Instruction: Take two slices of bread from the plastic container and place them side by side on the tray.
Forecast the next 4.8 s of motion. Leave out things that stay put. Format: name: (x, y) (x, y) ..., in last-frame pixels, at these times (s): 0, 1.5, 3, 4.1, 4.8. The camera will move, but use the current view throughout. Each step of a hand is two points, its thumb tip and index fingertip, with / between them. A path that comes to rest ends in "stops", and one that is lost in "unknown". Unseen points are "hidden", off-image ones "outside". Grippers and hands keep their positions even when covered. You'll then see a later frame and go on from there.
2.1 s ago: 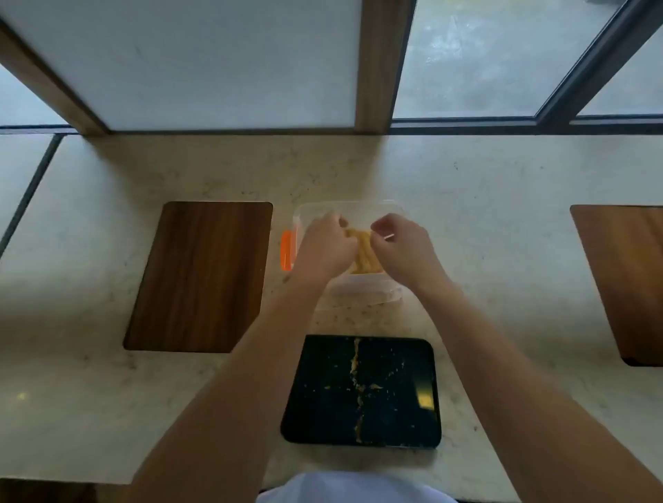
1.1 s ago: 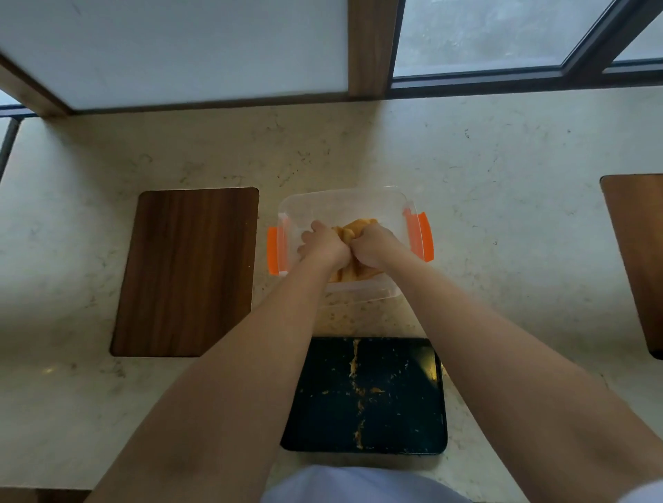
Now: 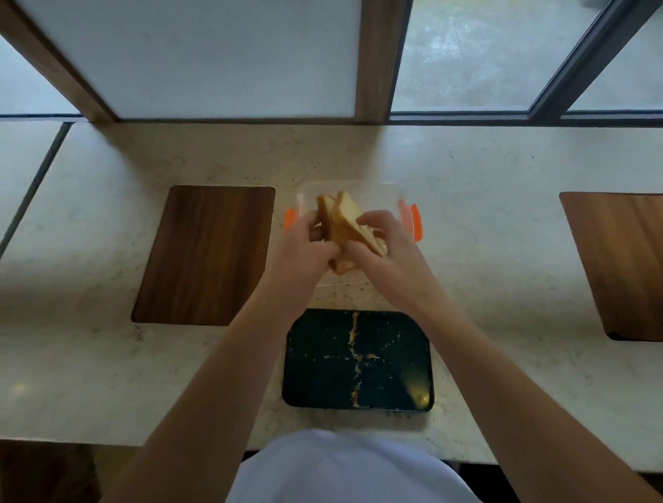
pale bread slice: (354, 222) (319, 336) stops
pale bread slice: (329, 228) (272, 377) (289, 364) (316, 374) (315, 381)
left hand: (341, 249)/(342, 218) (260, 370)/(254, 356) (281, 352)/(280, 338) (288, 367)/(294, 364) (293, 385)/(286, 400)
right hand: (344, 245)/(353, 223) (332, 330)/(346, 319) (313, 363)/(321, 327) (331, 372)/(334, 367) (336, 376)/(339, 365)

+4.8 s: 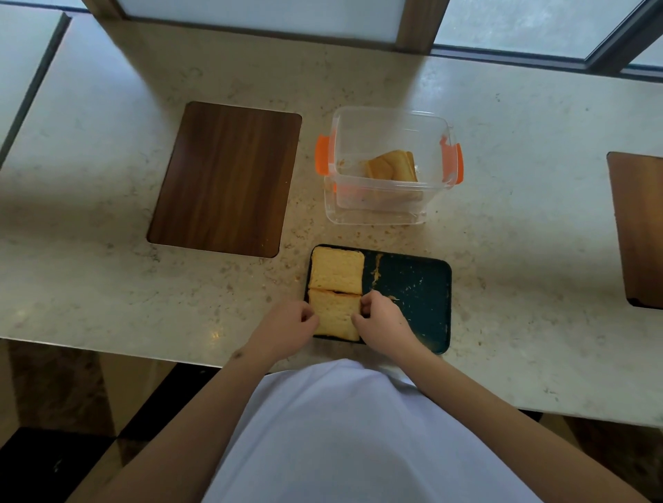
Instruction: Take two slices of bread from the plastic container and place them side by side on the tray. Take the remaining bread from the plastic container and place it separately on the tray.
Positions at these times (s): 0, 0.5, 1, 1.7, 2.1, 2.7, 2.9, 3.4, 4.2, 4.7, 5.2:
brown bread heel slice: (392, 168) (392, 168) (392, 168) (392, 168) (393, 181) (408, 156) (418, 129) (420, 229) (396, 310) (410, 297) (427, 287)
pale bread slice: hidden hidden hidden hidden hidden hidden hidden hidden (408, 298) (397, 323) (360, 282)
left hand: (313, 316)/(306, 330) (320, 318)/(325, 295) (325, 317)/(323, 301) (399, 143)/(395, 148) (388, 167)/(386, 179) (404, 143)/(391, 156) (419, 111)/(404, 121) (400, 220)/(401, 210) (399, 313)/(394, 298) (390, 312)/(390, 288) (352, 289)/(350, 267)
right hand: (355, 313)/(359, 303) (351, 316)/(349, 294) (350, 316)/(349, 296) (407, 118)/(407, 126) (397, 152)/(403, 160) (403, 127)/(403, 137) (434, 90)/(430, 104) (442, 182)/(420, 196) (401, 308)/(397, 307) (429, 298)/(427, 294) (447, 278)/(452, 277)

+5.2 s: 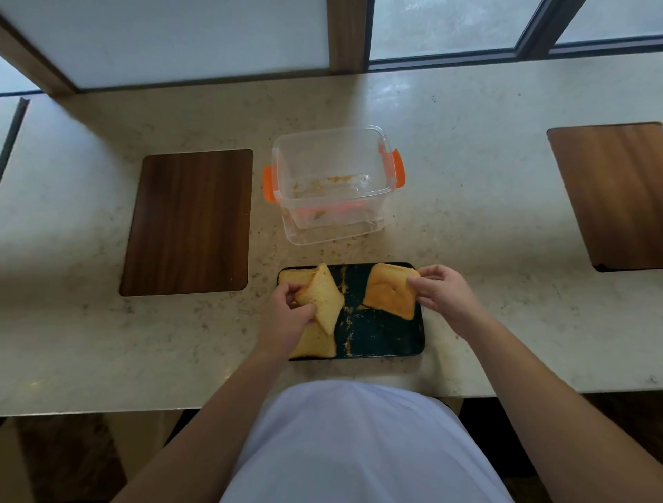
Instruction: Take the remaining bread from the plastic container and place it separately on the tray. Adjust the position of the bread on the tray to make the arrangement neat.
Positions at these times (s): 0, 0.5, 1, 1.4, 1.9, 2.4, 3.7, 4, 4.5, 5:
pale bread slice: (321, 299) (329, 299) (331, 299) (336, 305) (354, 293) (391, 324) (392, 331) stops
left hand: (315, 306)/(308, 286) (321, 306)/(315, 285) (322, 306)/(316, 286) (326, 309)/(318, 288) (344, 304)/(329, 274) (365, 319)/(362, 314) (367, 309)/(364, 310) (321, 297)/(320, 290) (277, 283)/(277, 281) (283, 291)/(277, 302)
right hand: (408, 278)/(414, 277) (388, 296)/(398, 265) (396, 301)/(385, 280) (398, 297)/(384, 277) (373, 304)/(372, 304) (408, 319)/(411, 314) (410, 318)/(415, 315) (381, 301)/(384, 293) (320, 299)/(334, 280) (319, 298)/(330, 284)

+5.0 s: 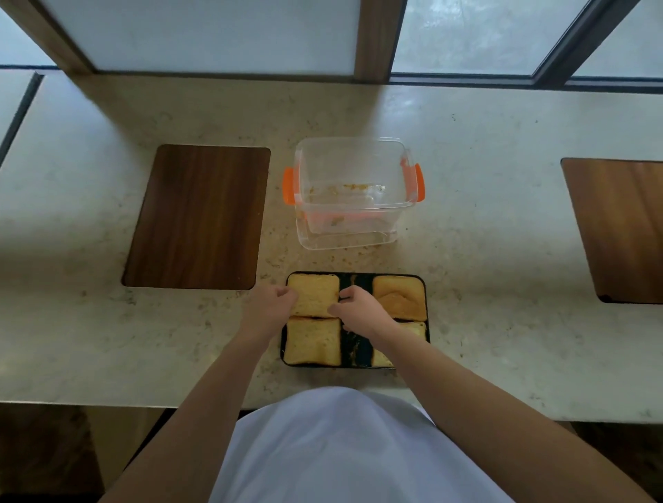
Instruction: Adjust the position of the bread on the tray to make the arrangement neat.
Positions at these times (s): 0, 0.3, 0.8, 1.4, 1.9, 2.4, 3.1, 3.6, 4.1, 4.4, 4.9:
pale bread slice: (313, 296) (321, 296) (327, 296) (326, 296) (326, 295) (328, 295) (329, 295) (322, 293) stops
pale bread slice: (313, 342) (313, 342) (322, 343) (329, 343) (328, 343) (328, 343) (328, 344) (321, 344) (316, 337) stops
left hand: (293, 296)/(288, 307) (303, 295)/(294, 305) (308, 298)/(310, 293) (310, 321)/(306, 315) (308, 300)/(299, 288) (312, 302)/(306, 293) (314, 305)/(311, 295) (309, 302)/(307, 294) (371, 295)/(366, 281) (388, 293)/(381, 282) (390, 295)/(379, 282)
right hand: (330, 306)/(340, 293) (336, 307)/(345, 295) (342, 312)/(352, 299) (345, 338)/(352, 333) (341, 315)/(353, 299) (347, 316)/(360, 298) (339, 325)/(349, 303) (331, 323)/(343, 300) (404, 307)/(413, 290) (406, 307)/(415, 291) (413, 305)/(418, 294)

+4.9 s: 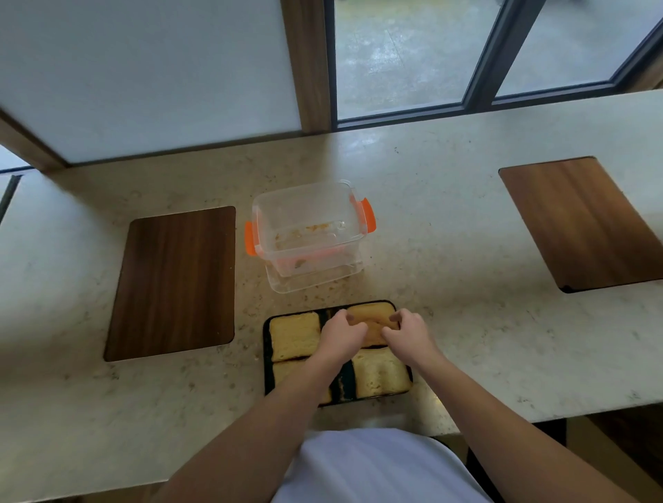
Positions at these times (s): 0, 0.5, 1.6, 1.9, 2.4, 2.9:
brown bread heel slice: (372, 324) (371, 323) (358, 326) stops
pale bread slice: (380, 372) (380, 372) (375, 371) (366, 372) stops
left hand: (361, 323)/(351, 313) (361, 323)/(350, 314) (367, 362)/(359, 356) (352, 359)/(344, 348) (352, 347)/(338, 331) (353, 345)/(340, 326)
right hand: (385, 329)/(390, 317) (381, 330)/(386, 322) (386, 365)/(394, 347) (376, 363)/(384, 349) (374, 341)/(384, 320) (369, 343)/(379, 324)

